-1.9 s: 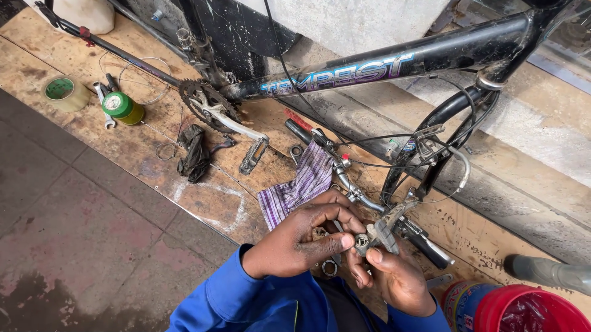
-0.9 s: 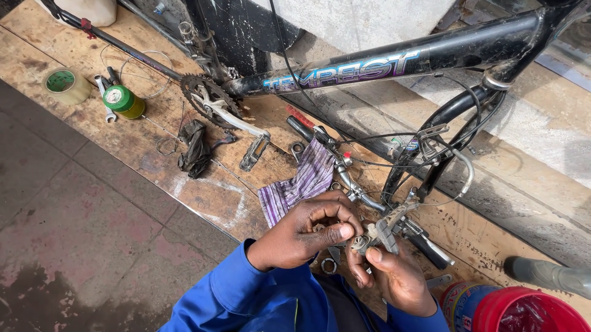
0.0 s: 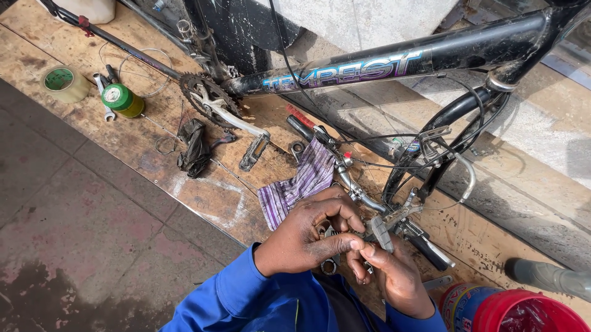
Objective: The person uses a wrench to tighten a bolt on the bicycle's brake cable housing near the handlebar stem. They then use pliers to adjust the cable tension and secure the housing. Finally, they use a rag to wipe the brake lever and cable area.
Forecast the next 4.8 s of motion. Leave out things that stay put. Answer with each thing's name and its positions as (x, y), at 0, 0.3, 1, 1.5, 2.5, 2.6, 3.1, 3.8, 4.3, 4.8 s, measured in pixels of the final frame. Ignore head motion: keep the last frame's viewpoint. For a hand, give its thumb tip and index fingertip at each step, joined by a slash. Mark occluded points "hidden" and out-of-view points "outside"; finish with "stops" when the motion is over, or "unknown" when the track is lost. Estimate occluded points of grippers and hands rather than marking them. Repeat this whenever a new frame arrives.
grey metal V-brake arm with pad and cable: (381, 229) (383, 228) (384, 229) (386, 228) (389, 220) (386, 218) (406, 211) (417, 217) (409, 217) (398, 189)
dark dirty rag: (193, 148) (193, 148) (193, 148) (193, 148) (184, 124) (244, 129) (380, 205) (423, 184) (404, 190) (368, 241)
left hand: (358, 239)/(361, 231) (359, 237)/(363, 229) (357, 240)/(363, 223) (293, 210)/(290, 198) (189, 156)/(180, 157) (234, 165)/(221, 143) (391, 215)/(385, 212) (404, 224)/(402, 214) (404, 227)/(390, 210) (378, 183)/(380, 172)
right hand: (365, 243)/(345, 248) (367, 243)/(355, 258) (369, 243)/(352, 232) (372, 241)/(355, 236) (375, 232)/(357, 224) (371, 231)/(358, 237) (378, 224)/(375, 245) (375, 239)/(374, 209) (371, 236)/(370, 231) (384, 238)/(388, 246)

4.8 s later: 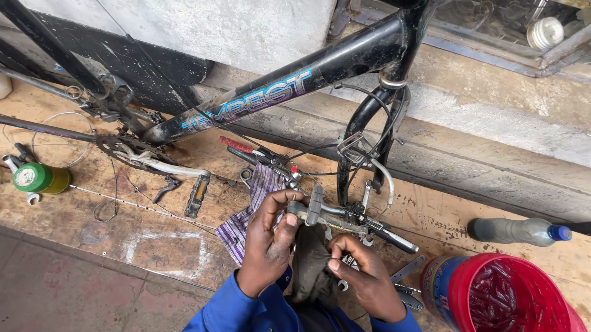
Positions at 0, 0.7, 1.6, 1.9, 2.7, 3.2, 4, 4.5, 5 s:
grey metal V-brake arm with pad and cable: (319, 214) (263, 174) (334, 148) (339, 144) (392, 114) (394, 119) (391, 120) (397, 122) (395, 126)
dark dirty rag: (312, 267) (523, 228) (407, 127) (401, 114) (403, 111) (400, 111) (387, 173) (401, 143) (399, 132)
left hand: (292, 217)/(301, 198) (248, 159)/(269, 146) (312, 129)/(339, 122) (319, 127)/(347, 118) (373, 99)/(389, 95) (375, 92)/(394, 94) (375, 98)/(389, 97) stops
right hand: (329, 257)/(337, 262) (564, 191)/(561, 187) (414, 125)/(417, 113) (415, 103)/(410, 87) (388, 113)/(404, 85) (381, 118)/(386, 110) (400, 163)/(407, 150) (409, 133)/(406, 128) (404, 129)/(406, 143)

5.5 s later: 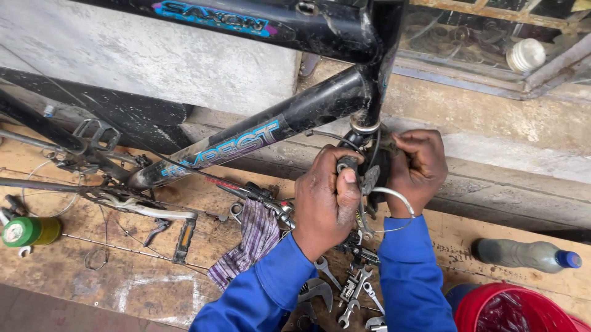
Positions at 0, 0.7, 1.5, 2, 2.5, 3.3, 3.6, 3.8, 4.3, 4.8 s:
grey metal V-brake arm with pad and cable: (362, 188) (361, 189) (364, 188) (363, 192) (363, 201) (365, 198) (366, 196) (366, 194) (362, 195) (367, 193)
dark dirty rag: (384, 161) (384, 163) (382, 166) (390, 169) (380, 186) (406, 218) (386, 163) (389, 170) (387, 171) (387, 178)
right hand: (399, 134)/(395, 135) (394, 133)/(401, 143) (389, 147)/(398, 150) (383, 179)/(383, 171) (383, 167)/(387, 171) (422, 187)/(426, 186) (376, 167)/(391, 161) (384, 164)/(389, 153) (392, 166)/(390, 173) (387, 177)/(375, 173)

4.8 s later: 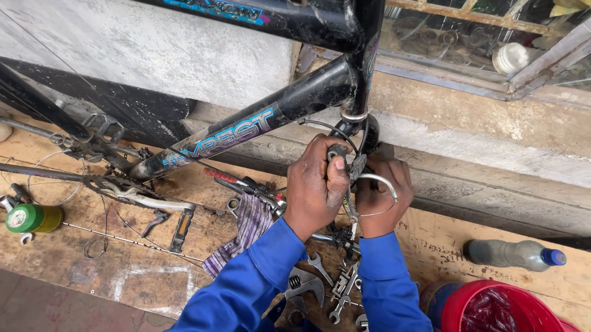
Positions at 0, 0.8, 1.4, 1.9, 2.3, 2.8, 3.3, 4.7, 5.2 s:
grey metal V-brake arm with pad and cable: (351, 175) (347, 183) (347, 185) (285, 241) (292, 269) (283, 265) (259, 269) (266, 291) (263, 295)
dark dirty rag: (373, 166) (395, 191) (381, 171) (349, 276) (289, 294) (289, 294) (289, 294) hidden hidden
left hand: (332, 154)/(347, 147) (329, 159)/(345, 151) (327, 162)/(347, 154) (248, 237)/(273, 209) (249, 273)/(269, 242) (249, 262)/(263, 237) (225, 273)/(241, 242) (266, 267)/(286, 238) (257, 272)/(268, 247)
right hand: (374, 167)/(363, 163) (412, 175)/(427, 172) (385, 163)/(386, 159) (357, 249)/(360, 240) (326, 293)/(324, 252) (331, 243)/(329, 209) (289, 267)/(276, 240) (264, 307)/(261, 290) (263, 298)/(262, 284)

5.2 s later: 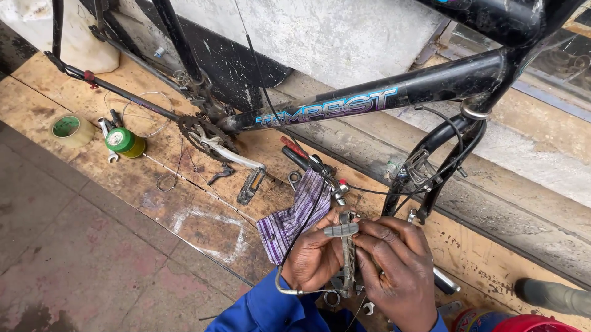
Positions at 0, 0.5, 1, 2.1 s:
grey metal V-brake arm with pad and cable: (347, 247) (348, 245) (364, 244) (373, 237)
left hand: (341, 228)/(352, 210) (342, 225)/(358, 212) (351, 249)/(359, 265) (371, 216)/(378, 221)
right hand: (355, 247)/(356, 235) (354, 239)/(356, 237) (353, 254)/(369, 231) (391, 234)/(382, 225)

